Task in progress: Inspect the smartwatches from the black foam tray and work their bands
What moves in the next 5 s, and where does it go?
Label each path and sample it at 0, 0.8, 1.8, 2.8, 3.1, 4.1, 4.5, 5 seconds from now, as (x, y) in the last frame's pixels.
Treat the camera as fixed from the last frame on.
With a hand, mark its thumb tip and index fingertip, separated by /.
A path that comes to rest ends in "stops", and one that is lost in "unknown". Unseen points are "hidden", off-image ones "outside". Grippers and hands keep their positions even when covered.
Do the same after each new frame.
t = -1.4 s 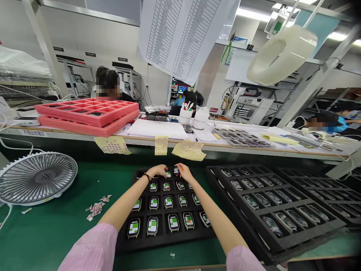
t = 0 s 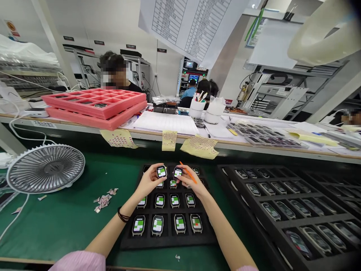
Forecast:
silver smartwatch: (161, 172) (164, 179) stops
left hand: (166, 179)/(162, 166) (166, 178)/(165, 171) (165, 183)/(166, 167) (164, 174)/(163, 168) (163, 174)/(164, 169) stops

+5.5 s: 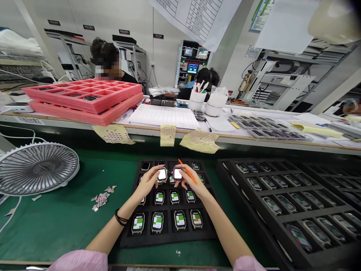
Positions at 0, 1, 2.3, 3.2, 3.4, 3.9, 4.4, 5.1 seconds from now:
left hand: (161, 171)/(163, 166) (165, 176)/(163, 167) (164, 174)/(162, 165) (162, 171)/(162, 164) (163, 172)/(162, 164) (163, 173)/(161, 163) (162, 170)/(162, 163) (167, 182)/(166, 167)

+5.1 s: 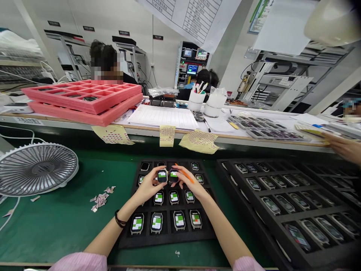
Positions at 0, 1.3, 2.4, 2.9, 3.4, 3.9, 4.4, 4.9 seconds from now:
silver smartwatch: (162, 175) (170, 204) (158, 223) (163, 223) (166, 226) (165, 225) (174, 226) (177, 232)
purple smartwatch: (174, 175) (178, 196) (168, 210) (172, 211) (174, 209) (174, 209) (175, 212) (177, 211)
orange stick tool: (186, 175) (192, 196) (218, 240) (222, 238) (220, 241) (217, 239) (200, 217) (205, 223)
left hand: (166, 182)/(165, 168) (170, 207)/(180, 192) (157, 222)/(167, 203) (160, 225)/(172, 203) (163, 228)/(175, 204) (165, 228)/(175, 203) (176, 224)/(177, 197) (176, 228)/(182, 227)
right hand: (176, 172)/(172, 167) (172, 207)/(168, 192) (203, 228)/(182, 231) (205, 225)/(186, 230) (203, 231)/(184, 234) (202, 228)/(184, 230) (177, 219)/(188, 217) (181, 224)/(192, 222)

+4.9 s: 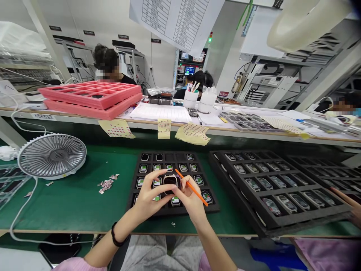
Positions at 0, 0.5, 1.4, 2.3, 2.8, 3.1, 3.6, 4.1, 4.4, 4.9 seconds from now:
silver smartwatch: (169, 187) (164, 175) (170, 154) (168, 156) (168, 156) (168, 156) (168, 156) hidden hidden hidden
purple smartwatch: (171, 181) (177, 179) (179, 155) (180, 157) (180, 157) hidden hidden hidden hidden hidden
silver smartwatch: (143, 169) (143, 169) hidden hidden (146, 168) (146, 168) (152, 148) (160, 145) stops
silver smartwatch: (190, 157) (190, 157) hidden hidden (189, 155) (181, 155) (172, 145) (173, 143) (175, 146) (173, 144)
orange stick tool: (192, 187) (194, 183) (181, 150) (191, 152) (194, 153) (190, 155) (184, 148) (185, 144) stops
left hand: (170, 191)/(174, 186) (165, 184)/(163, 167) (172, 159)/(172, 151) (147, 165)/(144, 164) (147, 171)/(147, 166) (147, 172)/(149, 163) (153, 152)/(153, 145) (162, 139)/(161, 141) (164, 142)/(162, 142) (163, 143)/(164, 142)
right hand: (174, 187)/(183, 189) (181, 179)/(186, 183) (176, 152)/(179, 152) (187, 152)/(190, 153) (189, 151)/(189, 153) (183, 152)/(180, 151) (172, 146)/(171, 140) (175, 143)/(172, 139) (177, 140)/(174, 141) (175, 142)/(173, 138)

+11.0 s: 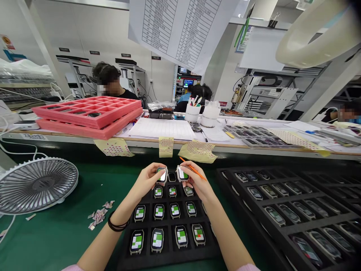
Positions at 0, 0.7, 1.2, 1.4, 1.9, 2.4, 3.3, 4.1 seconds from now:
silver smartwatch: (161, 175) (161, 173) (162, 178) (164, 173) (163, 169) (164, 169) (163, 170) (166, 181)
silver smartwatch: (182, 173) (185, 169) (185, 169) (183, 169) (183, 167) (182, 167) (182, 169) (174, 177)
orange stick tool: (193, 169) (197, 169) (196, 169) (195, 169) (195, 169) (195, 169) (196, 168) (185, 181)
left hand: (166, 169)/(165, 169) (167, 170)/(165, 167) (167, 168)/(165, 172) (167, 168)/(168, 166) (167, 172)/(166, 162) (167, 170)/(166, 162) (165, 170)/(165, 161) (170, 185)/(174, 169)
right hand: (181, 167)/(179, 167) (185, 164)/(183, 160) (185, 162)/(181, 162) (183, 165)/(181, 162) (181, 168)/(180, 162) (181, 168)/(180, 161) (186, 163)/(180, 162) (172, 181)/(172, 164)

